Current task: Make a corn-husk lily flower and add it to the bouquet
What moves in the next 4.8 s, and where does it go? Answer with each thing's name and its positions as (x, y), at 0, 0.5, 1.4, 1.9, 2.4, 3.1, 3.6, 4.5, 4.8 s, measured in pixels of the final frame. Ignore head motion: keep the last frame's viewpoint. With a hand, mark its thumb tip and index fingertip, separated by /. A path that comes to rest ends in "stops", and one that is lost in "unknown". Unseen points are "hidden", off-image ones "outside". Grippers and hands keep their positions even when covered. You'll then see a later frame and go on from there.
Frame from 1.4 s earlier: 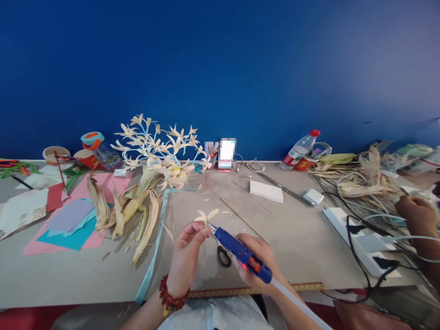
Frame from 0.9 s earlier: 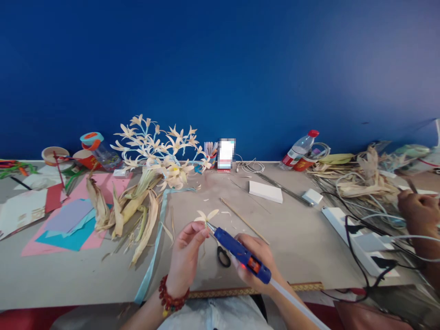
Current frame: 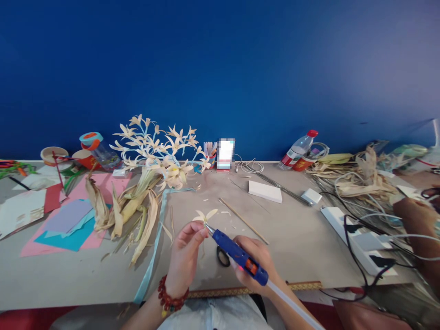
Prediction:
corn-husk lily flower: (205, 218) (204, 218) (199, 212) (182, 210) (188, 218) (197, 212) (210, 218) (208, 222) (208, 222)
blue hot glue gun: (238, 255) (238, 255) (260, 218) (267, 205) stops
small corn-husk petal: hidden hidden hidden hidden (224, 191) (216, 204) (217, 214) (217, 228) (215, 227)
left hand: (206, 229)/(203, 232) (205, 229)/(203, 232) (200, 224)/(200, 230) (185, 220)/(184, 223) (189, 228)/(188, 233) (200, 222)/(198, 223) (212, 227)/(209, 229) (209, 230)/(207, 235) (209, 232)/(207, 238)
right hand: (236, 261)/(236, 259) (235, 262)/(237, 259) (258, 224)/(261, 222) (270, 213)/(270, 206) (227, 192)/(225, 192) (214, 206)/(216, 208) (219, 222)/(222, 224) (221, 225)/(218, 224) (219, 222)/(214, 223)

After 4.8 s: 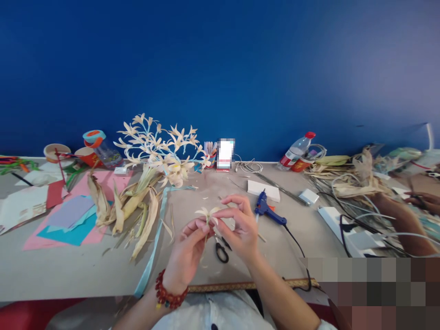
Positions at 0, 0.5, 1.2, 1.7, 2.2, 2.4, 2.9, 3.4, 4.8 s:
corn-husk lily flower: (208, 216) (207, 216) (208, 215) (209, 215) (209, 225) (211, 228) (213, 229) (213, 229) (202, 220)
left hand: (209, 226)/(207, 232) (209, 224)/(207, 230) (210, 224)/(208, 230) (210, 225)/(207, 231) (210, 229)/(208, 228) (211, 231)/(210, 233) (212, 232)/(212, 237) (213, 232)/(212, 237) (202, 227)/(198, 226)
right hand: (218, 217)/(214, 218) (217, 216)/(213, 217) (218, 216)/(212, 216) (218, 216)/(213, 216) (220, 229)/(222, 219) (217, 232)/(217, 227) (217, 234)/(216, 229) (219, 232)/(217, 228) (239, 215)/(236, 216)

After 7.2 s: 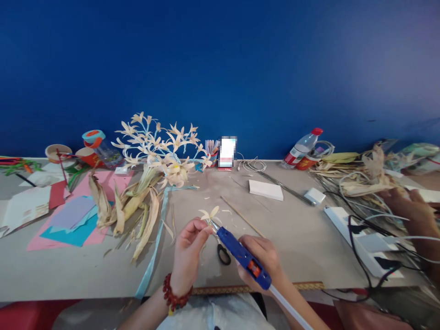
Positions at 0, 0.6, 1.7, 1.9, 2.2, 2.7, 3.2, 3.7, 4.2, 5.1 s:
corn-husk lily flower: (210, 217) (209, 217) (210, 218) (210, 219) (208, 220) (189, 220) (189, 221) (201, 229) (203, 230) (160, 223)
blue hot glue gun: (242, 257) (241, 259) (245, 259) (245, 260) (243, 253) (272, 208) (267, 205) stops
left hand: (210, 227)/(206, 231) (210, 227)/(207, 231) (211, 228)/(207, 232) (211, 228)/(207, 232) (207, 228)/(205, 232) (190, 229)/(188, 232) (190, 229)/(187, 231) (202, 237)/(197, 242) (203, 238)/(199, 243) (166, 231)/(163, 233)
right hand: (239, 261)/(241, 257) (237, 263)/(241, 261) (242, 263)/(246, 263) (243, 263)/(245, 262) (240, 258)/(242, 257) (268, 213)/(271, 212) (272, 214)/(272, 205) (209, 238)/(192, 205) (215, 222)/(202, 194) (204, 189)/(202, 188)

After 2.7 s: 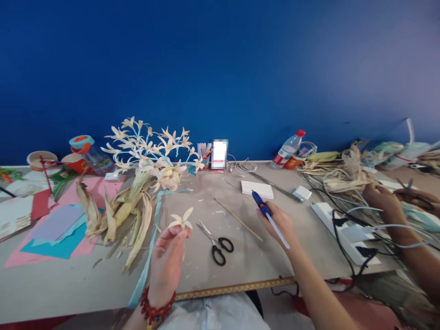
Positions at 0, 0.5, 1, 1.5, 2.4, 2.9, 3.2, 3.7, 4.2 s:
corn-husk lily flower: (182, 222) (182, 223) (194, 230) (197, 231) (153, 227) (167, 222) (177, 225) (187, 216) (200, 218)
small corn-husk petal: hidden hidden hidden hidden hidden hidden (191, 187) (209, 217) (206, 228)
left hand: (183, 231)/(181, 234) (183, 231)/(180, 234) (195, 238)/(191, 244) (196, 240)/(192, 245) (159, 235)/(156, 237) (170, 231)/(168, 232) (179, 233)/(176, 234) (190, 225)/(188, 227) (201, 227)/(199, 229)
right hand: (260, 212)/(262, 210) (263, 213)/(263, 204) (202, 239)/(185, 208) (207, 222)/(194, 196) (197, 192)/(195, 191) (200, 194)/(199, 195) (190, 189)/(189, 185) (213, 222)/(215, 221) (211, 231)/(212, 233)

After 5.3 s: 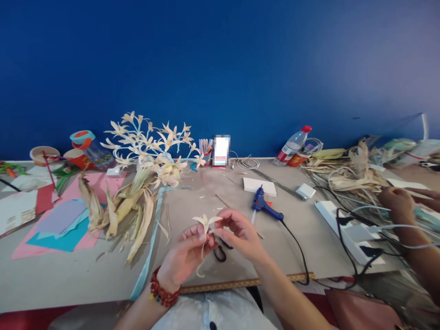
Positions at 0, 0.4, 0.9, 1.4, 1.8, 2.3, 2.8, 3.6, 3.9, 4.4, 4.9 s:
corn-husk lily flower: (206, 224) (206, 226) (206, 217) (206, 222) (206, 222) (207, 221) (206, 223) (210, 231) stops
left hand: (206, 235)/(203, 240) (207, 237)/(208, 239) (204, 227)/(201, 231) (204, 229)/(203, 238) (205, 230)/(203, 237) (205, 231)/(203, 238) (203, 233)/(201, 237) (207, 240)/(208, 245) stops
right hand: (218, 229)/(217, 223) (214, 238)/(213, 236) (220, 227)/(219, 231) (215, 225)/(212, 228) (215, 224)/(212, 227) (216, 224)/(213, 227) (215, 230)/(219, 216) (216, 234)/(216, 238) stops

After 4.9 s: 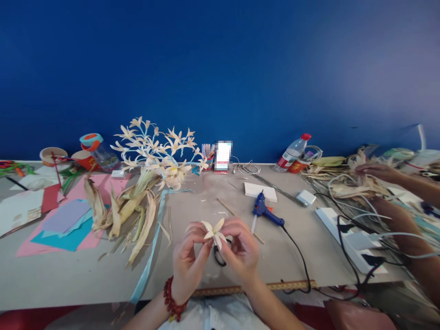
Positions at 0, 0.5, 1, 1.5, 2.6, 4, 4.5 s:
corn-husk lily flower: (214, 234) (215, 239) (209, 225) (204, 220) (173, 214) (204, 232) (208, 228)
left hand: (211, 242)/(214, 245) (209, 245)/(213, 250) (206, 235)/(206, 240) (204, 233)/(200, 235) (174, 226)/(171, 231) (206, 237)/(206, 236) (209, 234)/(209, 234)
right hand: (220, 237)/(219, 238) (219, 243)/(220, 240) (219, 235)/(221, 232) (215, 229)/(218, 226) (277, 216)/(275, 230) (234, 220)/(230, 229) (227, 228)/(216, 228)

